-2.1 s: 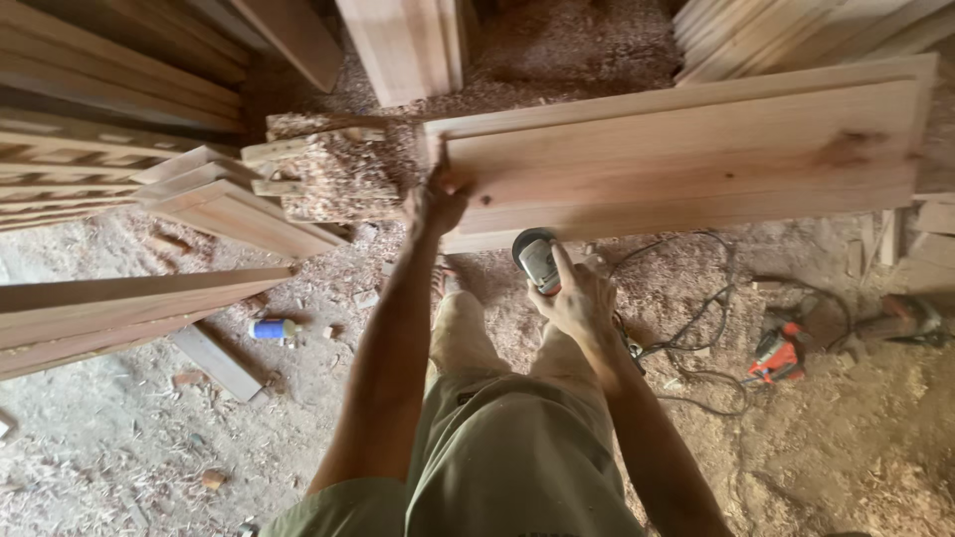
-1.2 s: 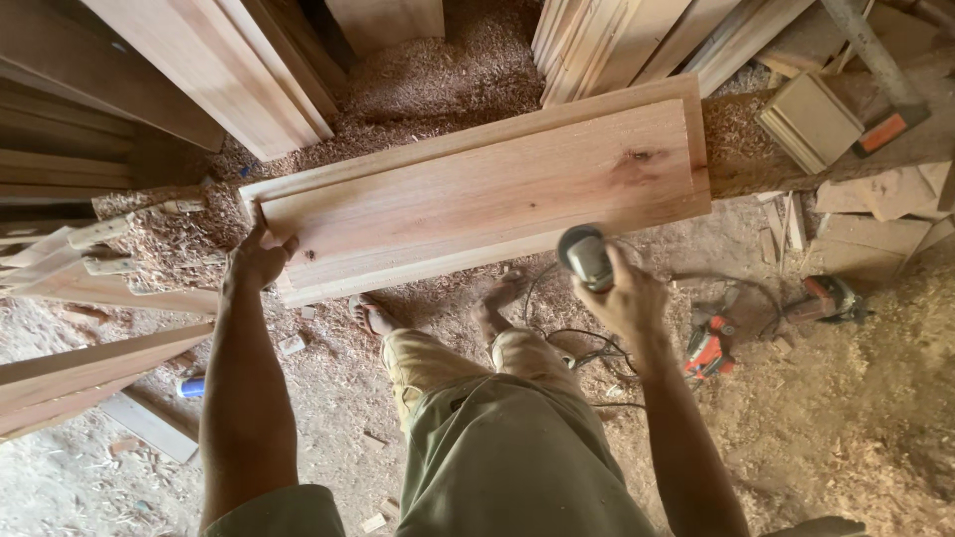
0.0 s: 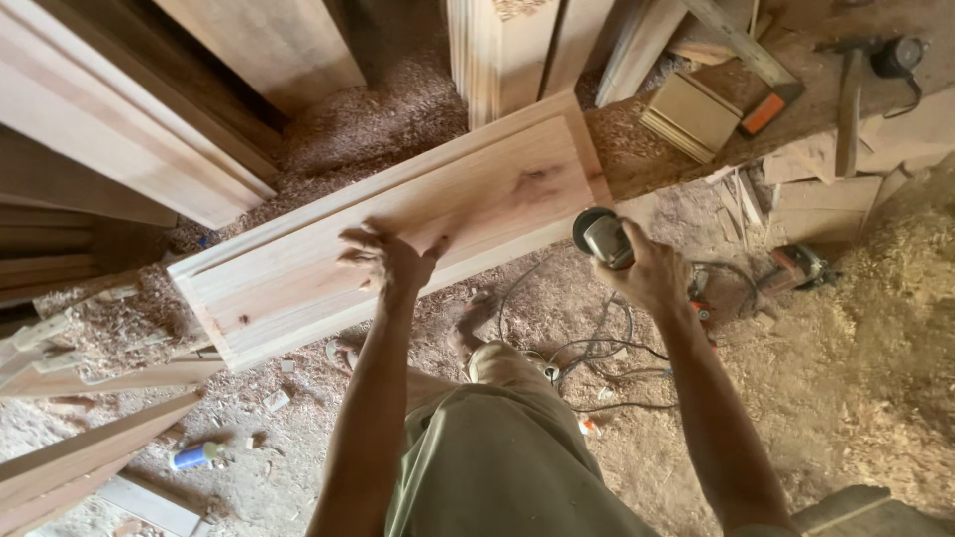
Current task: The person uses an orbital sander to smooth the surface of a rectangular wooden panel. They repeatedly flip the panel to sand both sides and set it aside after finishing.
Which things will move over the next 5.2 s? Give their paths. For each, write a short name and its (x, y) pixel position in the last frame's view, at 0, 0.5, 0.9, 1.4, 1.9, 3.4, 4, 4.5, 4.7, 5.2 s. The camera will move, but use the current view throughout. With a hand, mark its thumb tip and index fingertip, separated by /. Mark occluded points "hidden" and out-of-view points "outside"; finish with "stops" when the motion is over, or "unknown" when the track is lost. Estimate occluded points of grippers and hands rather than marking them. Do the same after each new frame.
rectangular wooden panel with knots: (395, 233) (404, 225) (402, 224) (423, 214) (396, 216) (329, 223) (307, 201) (318, 227) stops
orange corded disc sander: (610, 245) (551, 268) (622, 237) (536, 266) (402, 317) (637, 360) (534, 374) (395, 408) (376, 405) (407, 386)
left hand: (448, 243)/(360, 223) (435, 243)/(352, 223) (436, 242)/(352, 220) (400, 234)/(368, 212) (329, 249)/(322, 225) (436, 349)/(420, 336) (355, 333)/(291, 329) (349, 330)/(300, 299) stops
right hand: (597, 267)/(620, 222) (546, 290)/(565, 243) (601, 257)/(628, 216) (527, 292)/(546, 244) (400, 344)/(412, 293) (618, 356)/(650, 336) (518, 384)/(539, 344) (392, 425)/(396, 377) (376, 426)/(377, 377) (402, 402)/(409, 360)

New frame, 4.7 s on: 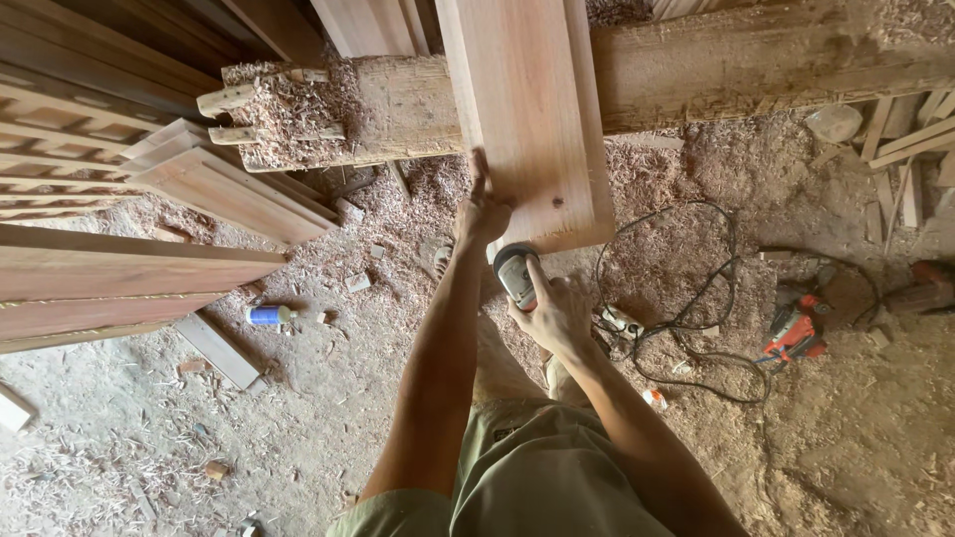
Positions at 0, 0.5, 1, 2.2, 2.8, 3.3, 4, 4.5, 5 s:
rectangular wooden panel with knots: (522, 75) (523, 77) (530, 78) (538, 76) (538, 69) (537, 63) (550, 124) (585, 81) (587, 69)
orange corded disc sander: (521, 282) (559, 274) (571, 274) (585, 273) (610, 283) (665, 271) (767, 353) (791, 361) (800, 334)
left hand: (507, 201)/(470, 147) (507, 196)/(471, 147) (514, 197)/(478, 147) (524, 193)/(491, 145) (514, 194)/(511, 170) (520, 190)/(490, 158) (602, 252)/(596, 247) (594, 156)/(598, 159) (547, 128)/(549, 131)
right hand: (513, 303)/(531, 254) (548, 288)/(572, 247) (560, 289)/(586, 247) (575, 288)/(602, 248) (597, 297)/(625, 261) (648, 285)/(685, 250) (749, 349)/(791, 333) (779, 352)/(823, 347) (784, 324)/(836, 316)

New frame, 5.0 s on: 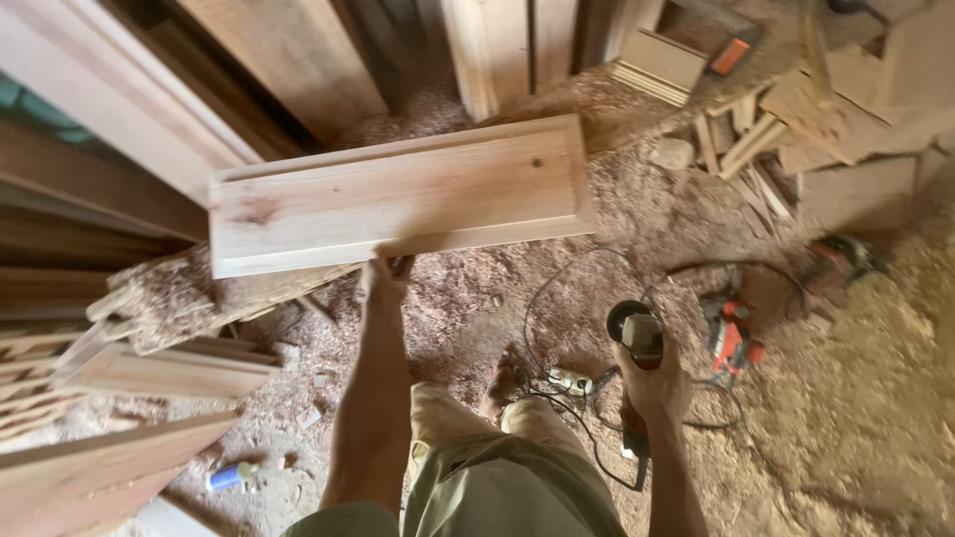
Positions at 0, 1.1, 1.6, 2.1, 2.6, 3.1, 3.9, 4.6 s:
rectangular wooden panel with knots: (403, 197) (422, 192) (420, 195) (430, 201) (429, 200) (431, 197) (448, 205) (436, 212)
orange corded disc sander: (640, 352) (302, 337) (292, 337) (384, 305) (312, 333) (276, 358) (446, 278) (625, 232)
left hand: (386, 247)/(395, 248) (287, 262)/(244, 231) (282, 268)/(244, 239) (282, 270)/(259, 254) (293, 266)/(263, 243) (304, 260)/(274, 240) (299, 252)/(250, 234) (372, 217)/(328, 214)
right hand: (620, 348)/(666, 327) (299, 357)/(307, 309) (291, 358)/(299, 310) (377, 320)/(390, 281) (312, 357)/(317, 305) (276, 376)/(277, 325) (440, 297)/(454, 252) (615, 252)/(638, 214)

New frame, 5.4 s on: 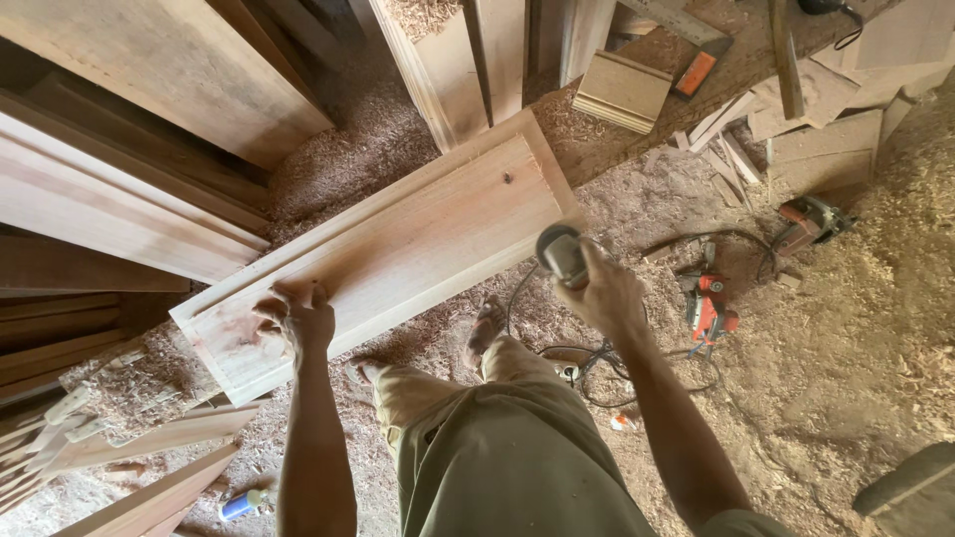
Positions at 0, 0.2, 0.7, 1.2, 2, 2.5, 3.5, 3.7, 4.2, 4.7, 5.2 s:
rectangular wooden panel with knots: (385, 254) (387, 260) (397, 258) (402, 245) (407, 243) (413, 251) (326, 250) (287, 227) (308, 260) (307, 263) (311, 267)
orange corded disc sander: (567, 261) (625, 257) (567, 263) (474, 306) (300, 412) (435, 378) (567, 336) (580, 345) (533, 360) (392, 422) (372, 425)
left hand: (317, 284)/(266, 286) (318, 285)/(268, 287) (331, 286)/(275, 283) (306, 315)/(289, 280) (237, 338)/(246, 327) (274, 348)/(270, 353) (423, 388)/(438, 387) (394, 356)/(420, 352) (363, 367)/(290, 369) (355, 347)/(301, 324) (360, 342)/(298, 322)
right hand: (560, 282)/(582, 240) (607, 274)/(637, 236) (559, 286)/(576, 242) (474, 330)/(480, 281) (301, 430)/(301, 387) (409, 380)/(445, 342) (543, 338)/(570, 301) (553, 345)/(580, 310) (519, 372)/(536, 332) (397, 435)/(389, 393) (377, 443)/(372, 396)

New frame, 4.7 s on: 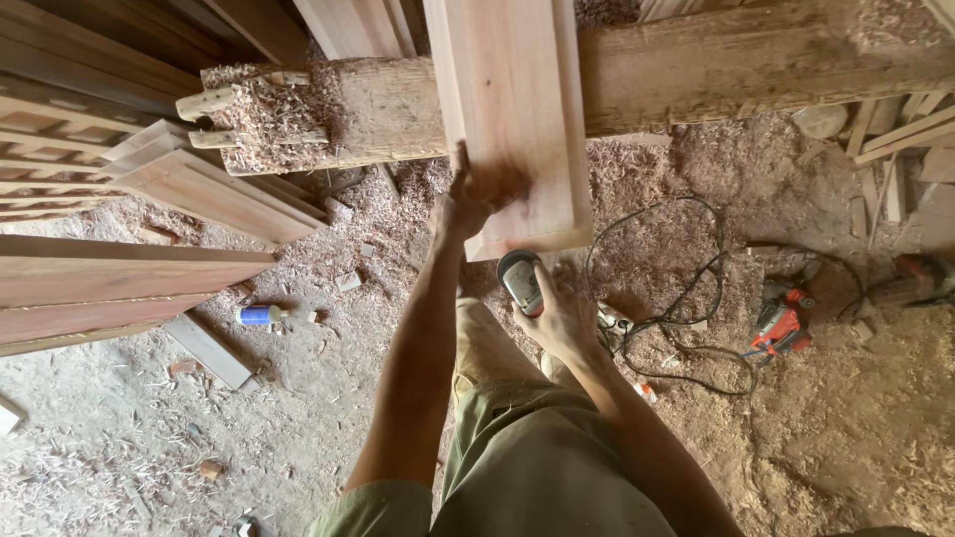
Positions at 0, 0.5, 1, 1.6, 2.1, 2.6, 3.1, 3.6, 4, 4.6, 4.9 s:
rectangular wooden panel with knots: (510, 78) (513, 82) (523, 85) (519, 87) (516, 90) (527, 83) (534, 78) (532, 77) (533, 79) stops
orange corded disc sander: (525, 288) (494, 282) (590, 269) (509, 273) (483, 295) (538, 275) (633, 281) (598, 271) (610, 278) (539, 277) (508, 281)
left hand: (503, 197)/(462, 143) (517, 194)/(465, 138) (516, 194)/(466, 139) (511, 192)/(483, 141) (506, 193)/(490, 141) (498, 194)/(495, 144) (519, 195)/(475, 140) (515, 194)/(469, 137) (512, 196)/(471, 139) (520, 198)/(475, 142) (518, 195)/(482, 139)
right hand: (519, 303)/(542, 258) (490, 301)/(509, 254) (573, 283)/(604, 248) (503, 296)/(522, 247) (486, 316)/(490, 265) (531, 294)/(555, 249) (611, 294)/(651, 263) (585, 288)/(617, 257) (594, 293)/(628, 258) (534, 302)/(556, 252) (506, 304)/(521, 255)

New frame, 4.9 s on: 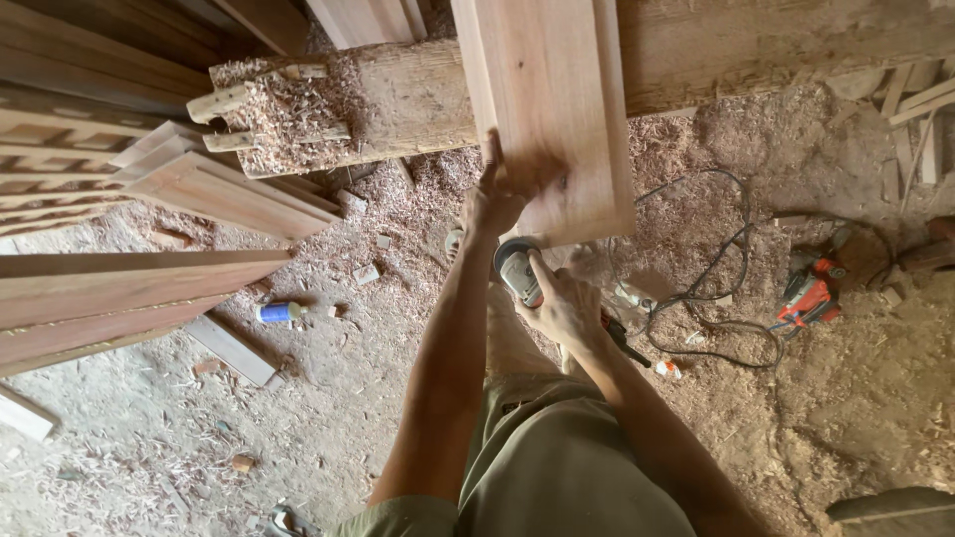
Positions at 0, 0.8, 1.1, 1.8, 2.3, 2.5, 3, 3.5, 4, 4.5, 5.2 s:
rectangular wooden panel with knots: (545, 72) (532, 73) (531, 70) (535, 52) (535, 52) (535, 52) (538, 2) (550, 38) (564, 79) (553, 25) outside
orange corded disc sander: (522, 276) (522, 275) (502, 298) (726, 291) (776, 285) (806, 278) (849, 293) (856, 298) (844, 297) (829, 278) (801, 202)
left hand: (530, 186)/(490, 129) (522, 164)/(518, 154) (519, 182)/(488, 126) (622, 334)/(625, 321) (705, 331)/(693, 327) (664, 294)/(666, 292) (535, 192)/(539, 188) (533, 208)/(531, 202) (538, 177)/(548, 179) (530, 64)/(544, 85) outside
right hand: (520, 300)/(535, 250) (520, 295)/(536, 247) (507, 319)/(514, 269) (755, 244)/(780, 225) (840, 232)/(826, 229) (876, 230)/(853, 225) (932, 252)/(901, 250) (938, 262)/(907, 259) (926, 256)/(898, 255) (916, 238)/(887, 237) (891, 156)/(871, 157)

